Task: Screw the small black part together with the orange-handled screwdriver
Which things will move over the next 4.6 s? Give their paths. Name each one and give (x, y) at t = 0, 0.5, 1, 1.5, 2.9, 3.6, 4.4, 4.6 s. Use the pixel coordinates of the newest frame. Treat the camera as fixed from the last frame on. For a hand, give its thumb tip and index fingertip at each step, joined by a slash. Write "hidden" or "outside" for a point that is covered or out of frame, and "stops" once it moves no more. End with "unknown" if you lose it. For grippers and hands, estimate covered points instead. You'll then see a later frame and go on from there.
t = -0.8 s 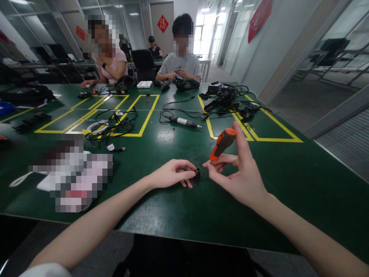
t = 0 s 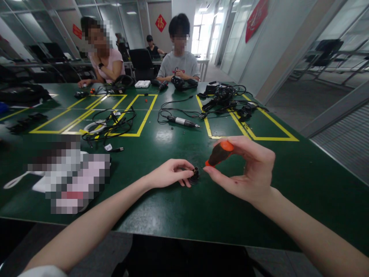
orange-handled screwdriver: (219, 154) (210, 154) (213, 154) (222, 150) (230, 145) (230, 148) (227, 146) (230, 149)
left hand: (210, 176)/(208, 176) (209, 180)/(207, 176) (207, 186)/(206, 175) stops
right hand: (215, 166)/(229, 145) (221, 163)/(205, 157) (228, 155)/(210, 156) (228, 142)/(229, 152) (234, 134)/(239, 160) (240, 135)/(239, 153) (231, 131)/(234, 158) (239, 134)/(236, 152)

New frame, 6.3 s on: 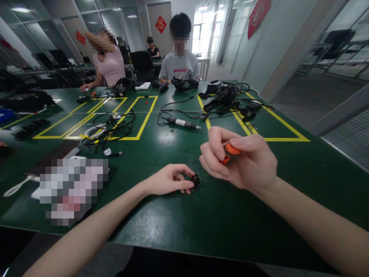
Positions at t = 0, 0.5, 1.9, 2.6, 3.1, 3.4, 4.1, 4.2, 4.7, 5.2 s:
orange-handled screwdriver: (229, 152) (224, 153) (229, 155) (222, 153) (223, 152) (220, 152) (229, 159) (227, 159) (228, 155) (230, 148)
left hand: (209, 188)/(208, 180) (210, 183)/(209, 180) (210, 183)/(208, 180) (208, 192)/(208, 180) (208, 194)/(202, 184) (207, 192)/(204, 184) (208, 193)/(203, 184) stops
right hand: (239, 140)/(240, 161) (236, 140)/(236, 157) (243, 141)/(238, 156) (234, 141)/(233, 152) (233, 131)/(228, 150) (227, 129)/(226, 162) (243, 128)/(233, 164) (238, 136)/(231, 156) (235, 139)/(235, 157) (233, 146)/(237, 155)

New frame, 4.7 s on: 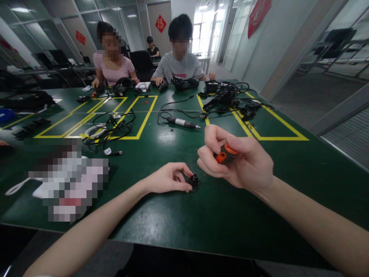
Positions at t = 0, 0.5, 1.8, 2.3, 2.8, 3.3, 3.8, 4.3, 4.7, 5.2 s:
orange-handled screwdriver: (226, 154) (228, 147) (219, 156) (218, 159) (209, 151) (206, 151) (214, 161) (216, 171) (216, 166) (211, 164)
right hand: (233, 138)/(233, 156) (230, 145)/(235, 153) (216, 181)/(215, 170) (214, 181)/(214, 175) (210, 176)/(211, 173) (211, 177)/(211, 173) (208, 180)/(212, 174) (207, 180)/(212, 177) (211, 185)/(213, 179) (211, 181)/(212, 179)

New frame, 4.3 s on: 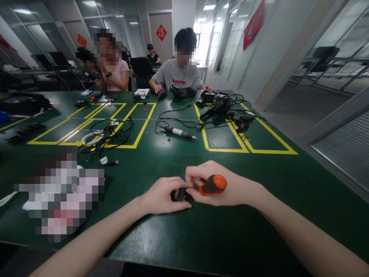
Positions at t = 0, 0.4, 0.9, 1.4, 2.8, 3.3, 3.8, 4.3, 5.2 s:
orange-handled screwdriver: (212, 185) (212, 180) (207, 177) (212, 176) (202, 165) (220, 171) (218, 169) (222, 171) (213, 172)
right hand: (203, 195)/(207, 192) (207, 199)/(208, 194) (207, 195)/(208, 193) (209, 195)/(210, 192) (202, 187)/(208, 189) (205, 189)/(207, 187) (204, 188)/(207, 187) (207, 189)/(207, 188) (208, 193)/(205, 191)

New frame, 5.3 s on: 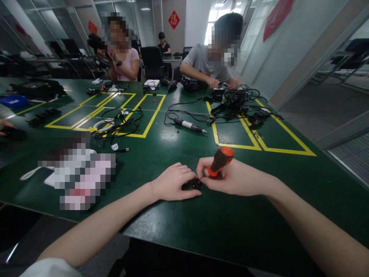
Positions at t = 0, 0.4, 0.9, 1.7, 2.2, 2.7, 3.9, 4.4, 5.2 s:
orange-handled screwdriver: (220, 162) (230, 165) (235, 167) (228, 148) (195, 158) (194, 163) (214, 139) (213, 141) (208, 145)
small black part: (194, 185) (194, 185) (194, 184) (194, 181) (195, 181) (193, 181) (185, 172) (186, 173) (186, 176)
left hand: (213, 196)/(204, 187) (213, 196)/(203, 188) (213, 196)/(203, 188) (215, 193)/(199, 189) (213, 186)/(205, 190) (212, 184)/(203, 190) (204, 183)/(199, 175) (204, 183)/(206, 175) (202, 187)/(206, 180)
right hand: (217, 183)/(214, 183) (215, 182)/(214, 178) (215, 182)/(216, 180) (222, 171)/(219, 174) (211, 180)/(215, 173) (211, 180)/(216, 175) (211, 156)/(210, 160) (210, 158)/(210, 162) (207, 163)/(207, 166)

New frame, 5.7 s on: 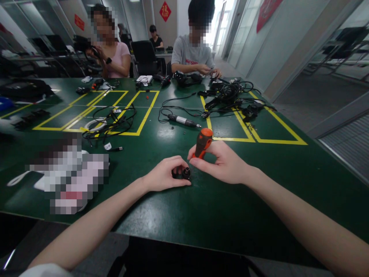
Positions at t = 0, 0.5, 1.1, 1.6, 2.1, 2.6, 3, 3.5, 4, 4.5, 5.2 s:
orange-handled screwdriver: (202, 144) (200, 150) (204, 154) (205, 150) (197, 147) (215, 156) (217, 156) (205, 151) (202, 155) (204, 155) (198, 148)
right hand: (200, 161)/(200, 165) (200, 168)/(194, 166) (206, 174)/(198, 168) (203, 168)/(199, 168) (200, 167)/(203, 168) (205, 172)/(203, 169) (206, 171)/(203, 168) (203, 172)/(207, 168) (201, 180)/(203, 173) (202, 181)/(205, 171) (203, 176)/(199, 164)

